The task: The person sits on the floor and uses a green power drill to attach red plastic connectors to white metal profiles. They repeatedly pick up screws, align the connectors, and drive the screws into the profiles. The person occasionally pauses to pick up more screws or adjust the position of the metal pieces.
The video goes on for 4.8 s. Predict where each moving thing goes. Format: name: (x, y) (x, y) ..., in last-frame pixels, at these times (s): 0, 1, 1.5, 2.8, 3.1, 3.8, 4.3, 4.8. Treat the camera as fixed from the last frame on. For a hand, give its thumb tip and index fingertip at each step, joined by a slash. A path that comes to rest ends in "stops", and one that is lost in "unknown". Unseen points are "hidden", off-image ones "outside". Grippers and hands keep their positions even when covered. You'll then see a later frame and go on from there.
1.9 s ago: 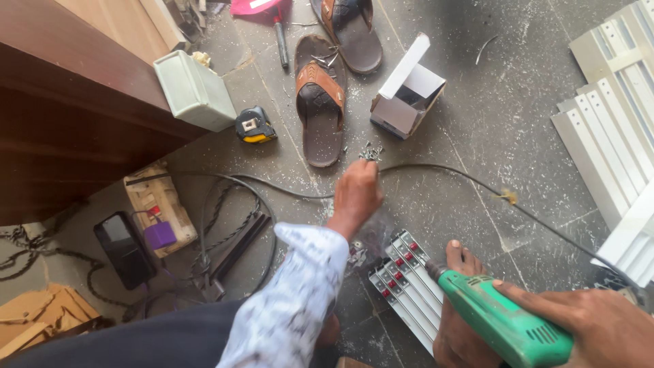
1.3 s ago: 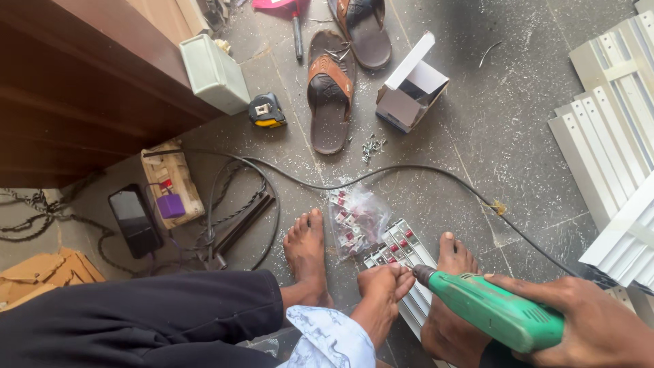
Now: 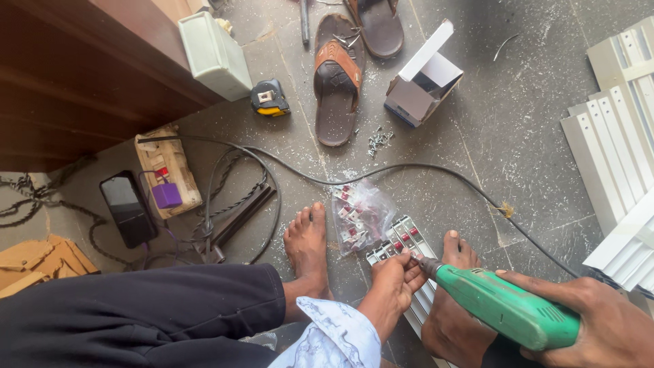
green power drill: (503, 306) (482, 301) (472, 298) (454, 286) (478, 286) (506, 301) stops
left hand: (405, 251)/(411, 257) (407, 254)/(418, 251) (401, 242)/(402, 243) (395, 222)/(391, 222) (392, 176)/(390, 180) (370, 132)/(368, 132) (371, 148)/(369, 143) (375, 146)/(376, 144)
right hand: (530, 354)/(498, 275) (520, 343)/(477, 265) (505, 338)/(471, 267) (509, 311)/(447, 252) (521, 318)/(473, 256) (530, 346)/(506, 266) (528, 356)/(505, 273) (535, 360)/(503, 274)

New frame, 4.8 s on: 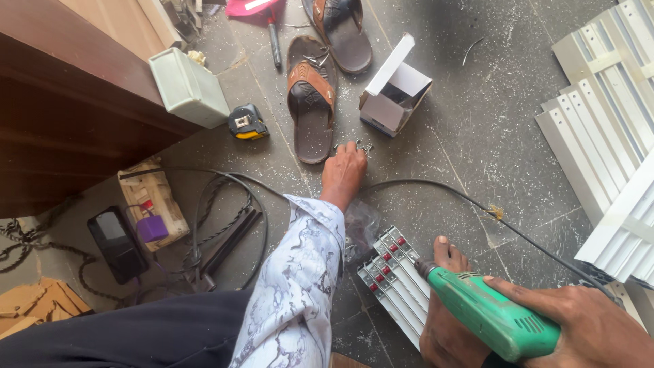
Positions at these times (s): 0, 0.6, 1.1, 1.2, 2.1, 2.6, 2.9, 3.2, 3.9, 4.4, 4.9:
green power drill: (488, 312) (463, 311) (458, 307) (459, 307) (485, 312) (462, 313) (460, 311) (449, 309) (443, 314) (438, 309) (444, 311)
left hand: (356, 161)/(356, 159) (355, 156)/(352, 163) (385, 270)/(387, 286) (388, 272)/(391, 287) (388, 260)/(395, 270) (398, 274)/(401, 264) (398, 272)/(402, 262) (374, 254)/(376, 254) (377, 244)/(379, 243) (377, 241)/(380, 238) (376, 227)/(374, 228)
right hand: outside/(487, 281) (504, 355)/(465, 286) (492, 352)/(457, 277) (491, 352)/(457, 278) (518, 355)/(482, 284) (508, 354)/(457, 282) (507, 347)/(458, 281) (490, 345)/(445, 280) (487, 334)/(435, 278) (486, 324)/(435, 272) (486, 321)/(434, 273)

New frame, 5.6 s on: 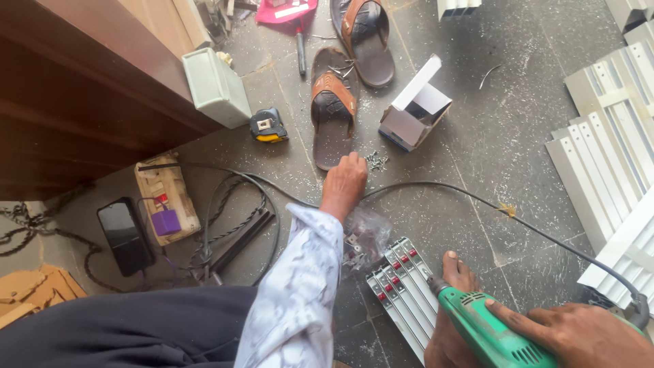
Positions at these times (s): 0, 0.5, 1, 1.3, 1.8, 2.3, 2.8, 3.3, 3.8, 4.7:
green power drill: (493, 332) (495, 350) (500, 356) (490, 350) (487, 348) (475, 339) (471, 340) (459, 343) (455, 340) (469, 331)
left hand: (358, 170)/(358, 171) (389, 282)/(393, 284) (400, 292)/(407, 296) (400, 289)/(405, 293) (399, 288)/(408, 292) (403, 291)/(408, 288) (404, 291)/(408, 289) (381, 270)/(379, 266) (387, 267)/(385, 268) (376, 230)/(374, 235)
right hand: (537, 359)/(495, 303) outside/(483, 313) outside/(482, 317) outside/(477, 314) outside/(473, 310) outside/(463, 302) outside/(461, 304) (504, 365)/(445, 305) (501, 351)/(441, 301) (517, 338)/(456, 301)

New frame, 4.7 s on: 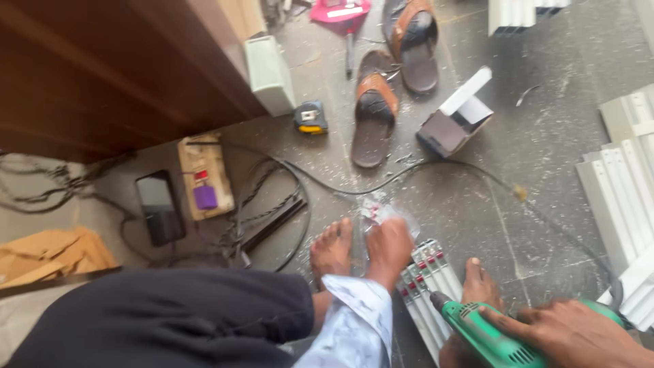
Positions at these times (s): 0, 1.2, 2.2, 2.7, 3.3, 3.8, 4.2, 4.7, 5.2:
green power drill: (493, 337) (512, 367) (487, 347) (486, 345) (485, 344) (465, 350) (458, 347) (458, 344) (456, 339)
left hand: (404, 230)/(402, 235) (411, 301)/(415, 301) (413, 300)/(417, 294) (414, 298)/(415, 291) (415, 296)/(418, 290) (398, 267)/(399, 262) stops
right hand: (542, 349)/(482, 307) outside/(501, 329) outside/(483, 314) outside/(477, 309) outside/(477, 308) outside/(459, 315) (501, 360)/(454, 311) (496, 348)/(449, 306) (499, 351)/(446, 302)

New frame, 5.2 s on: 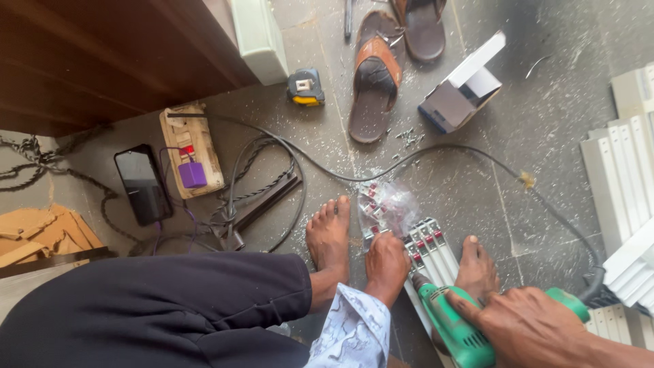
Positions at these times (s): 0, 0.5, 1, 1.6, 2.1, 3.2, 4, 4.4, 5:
green power drill: (459, 327) (479, 333) (504, 348) (466, 334) (463, 329) (488, 338) (472, 336) stops
left hand: (402, 250)/(401, 252) (421, 173)/(422, 177) (420, 164)/(419, 161) (379, 273)/(380, 274) (391, 274)/(385, 278) (390, 277)/(392, 270) (390, 277)/(394, 274) stops
right hand: (502, 341)/(449, 289) (525, 343)/(473, 303) outside/(497, 320) outside/(465, 303) (509, 367)/(462, 300) outside/(481, 299) outside/(469, 302) outside/(469, 299) outside/(467, 298)

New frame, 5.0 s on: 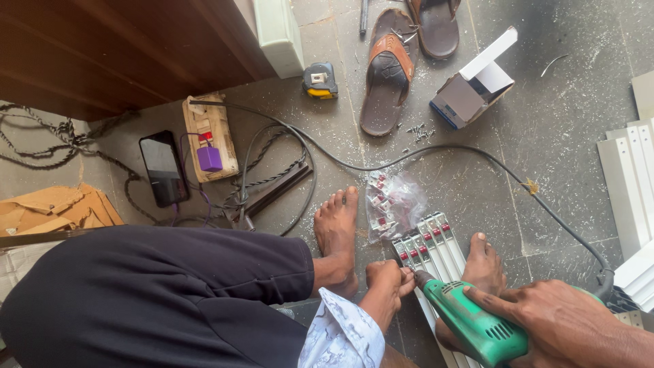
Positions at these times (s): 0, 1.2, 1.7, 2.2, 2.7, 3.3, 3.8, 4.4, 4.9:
green power drill: (474, 321) (446, 323) (442, 319) (466, 318) (445, 206) (339, 161) (381, 168) (425, 158) (425, 158)
bundle of white metal profiles with red connectors: (437, 273) (437, 273) (437, 273) (437, 273) (437, 273) (437, 273) (437, 273) outside hidden
left hand: (397, 269)/(402, 266) (398, 245)/(397, 241) (400, 245)/(399, 243) (400, 247)/(395, 248) (421, 163)/(411, 165) (346, 134)/(323, 125) (414, 136)/(402, 120) (463, 136)/(464, 121) (517, 117)/(521, 102)
right hand: (521, 358)/(471, 286) (492, 337)/(441, 287) (489, 325)/(439, 284) (495, 320)/(452, 287) (521, 263)/(508, 227) (536, 297)/(553, 285) (567, 194)/(602, 172) (592, 147)/(608, 113) outside

